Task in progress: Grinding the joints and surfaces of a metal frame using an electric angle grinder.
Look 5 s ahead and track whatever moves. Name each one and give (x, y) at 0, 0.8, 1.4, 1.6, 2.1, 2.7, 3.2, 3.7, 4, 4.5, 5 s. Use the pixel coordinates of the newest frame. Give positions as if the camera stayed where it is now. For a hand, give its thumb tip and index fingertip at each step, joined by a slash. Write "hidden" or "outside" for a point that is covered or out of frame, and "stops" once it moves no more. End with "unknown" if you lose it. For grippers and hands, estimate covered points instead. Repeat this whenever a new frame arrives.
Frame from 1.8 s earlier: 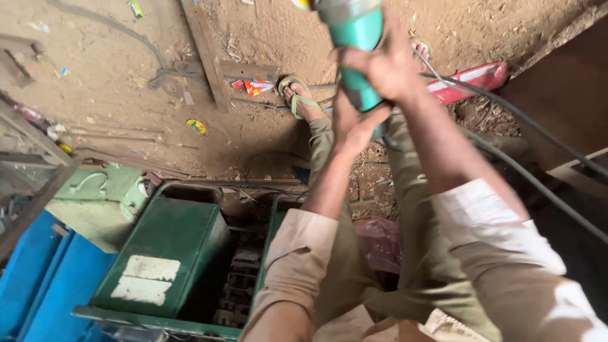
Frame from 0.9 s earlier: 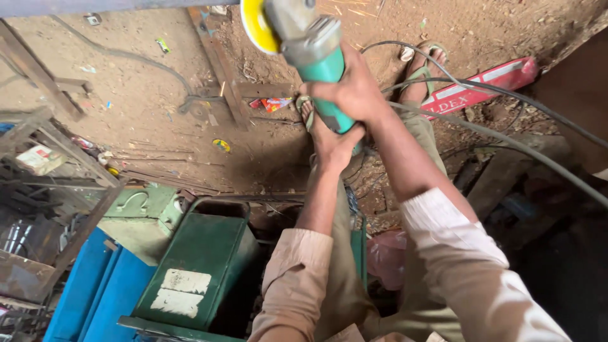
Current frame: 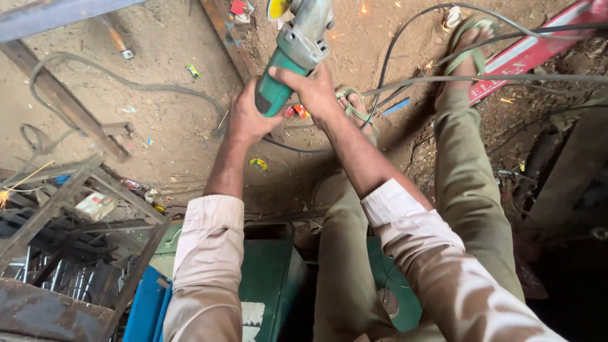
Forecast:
green angle grinder with yellow disc: (293, 57) (332, 48) (325, 48) (359, 71) (368, 20) (359, 34) (302, 62) (337, 99) (306, 144) (335, 179) (316, 91)
left hand: (285, 109)/(267, 80) (359, 116)/(341, 79) (373, 108)/(330, 106) (389, 130)/(354, 117) (403, 96)/(366, 71) (400, 98)/(368, 70) (301, 122)/(280, 90) (358, 168)/(335, 135) (355, 195)/(332, 168) (388, 233)/(348, 212) (306, 218)/(290, 197)
right hand: (275, 71)/(280, 57) (312, 63)/(340, 22) (327, 74)/(322, 57) (346, 89)/(354, 56) (353, 29)/(358, 11) (341, 54)/(359, 8) (284, 73)/(291, 54) (312, 132)/(324, 103) (298, 176)/(307, 136) (320, 213)/(341, 165) (304, 113)/(323, 73)

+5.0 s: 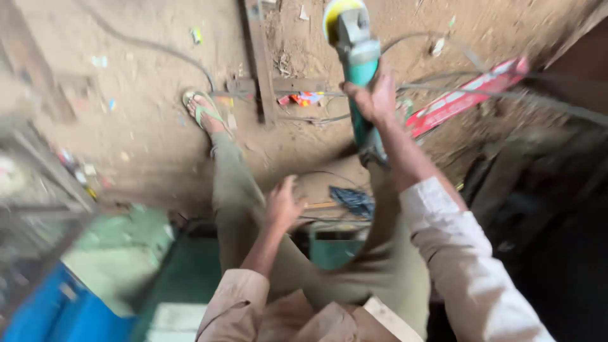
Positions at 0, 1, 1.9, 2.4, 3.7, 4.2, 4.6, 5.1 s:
green angle grinder with yellow disc: (360, 65) (357, 26) (223, 24) (224, 23) (52, 9) (100, 19) outside outside
left hand: (307, 196)/(294, 174) (265, 187)/(256, 178) (224, 58)/(225, 46) (214, 53)/(239, 46) (101, 50)/(66, 33) (94, 58)/(126, 49) (18, 67)/(32, 52) outside
right hand: (346, 82)/(368, 51) (342, 32)/(368, 12) (206, 37)/(226, 5) (206, 33)/(224, 5) (24, 25)/outside (75, 38)/(94, 6) outside unknown

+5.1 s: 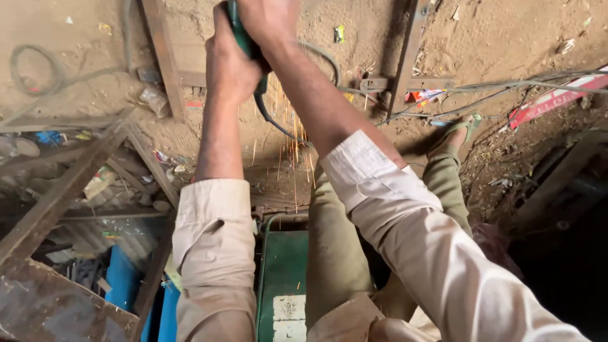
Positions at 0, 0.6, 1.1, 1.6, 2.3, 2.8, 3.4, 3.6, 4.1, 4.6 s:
green angle grinder with yellow disc: (243, 27) (281, 23) (157, 89) outside outside outside outside (110, 77) (106, 64) outside
left hand: (277, 51)/(238, 7) (316, 94)/(274, 71) (237, 116)/(181, 115) (220, 42)/(166, 35) (267, 87)/(218, 84) (3, 100)/outside (80, 102)/(64, 59) (148, 144)/(179, 134) (136, 221)/(134, 136) outside/(34, 302)

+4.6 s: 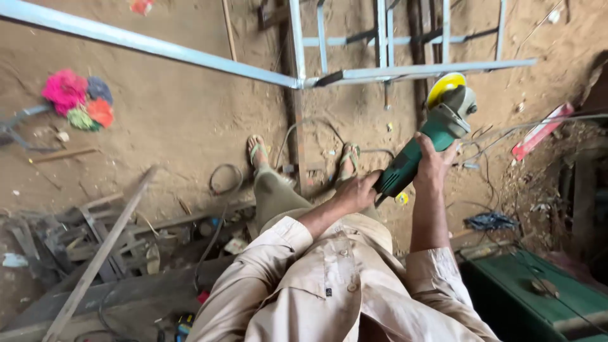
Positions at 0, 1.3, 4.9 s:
green angle grinder with yellow disc: (437, 131) (427, 303) hidden
right hand: (419, 136)/(442, 126) outside/(463, 299) unknown

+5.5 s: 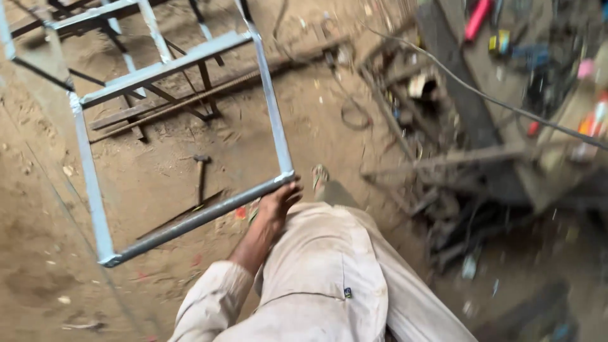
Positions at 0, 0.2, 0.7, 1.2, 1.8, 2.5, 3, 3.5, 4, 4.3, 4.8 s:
green angle grinder with yellow disc: hidden hidden hidden hidden (300, 256) (288, 222) (283, 227) (285, 222) (281, 218) (290, 227) (283, 227)
left hand: (292, 186)/(296, 180) (297, 183)/(297, 179) (300, 176)/(300, 172) (318, 261)/(318, 253) (259, 278)/(253, 274) (280, 263)/(268, 226) (280, 266)/(266, 230) (269, 262)/(260, 223) (259, 254)/(249, 221) (274, 263)/(261, 226) (270, 265)/(261, 231)

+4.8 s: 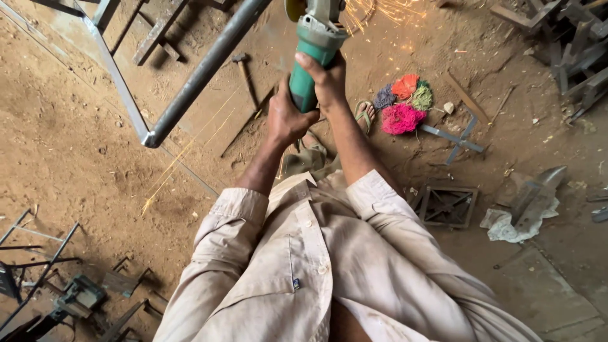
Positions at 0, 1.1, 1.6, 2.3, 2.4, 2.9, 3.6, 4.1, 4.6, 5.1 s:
green angle grinder with yellow disc: (315, 51) (319, 42) (329, 53) (352, 17) (365, 15) (365, 5) outside outside (311, 22) (183, 139)
left hand: (315, 110)/(292, 71) (312, 105)/(277, 70) (343, 110)/(308, 76) (372, 80)/(333, 55) (381, 80)/(342, 60) (398, 69)/(365, 44) (424, 34)/(385, 20) outside (382, 71)/(358, 47) (247, 154)/(235, 134)
right hand: (301, 57)/(308, 43) (326, 46)/(299, 47) (320, 65)/(324, 42) (344, 29)/(345, 20) (354, 27)/(355, 15) (345, 28)/(357, 1) outside outside (309, 59)/(319, 13) (198, 160)/(183, 122)

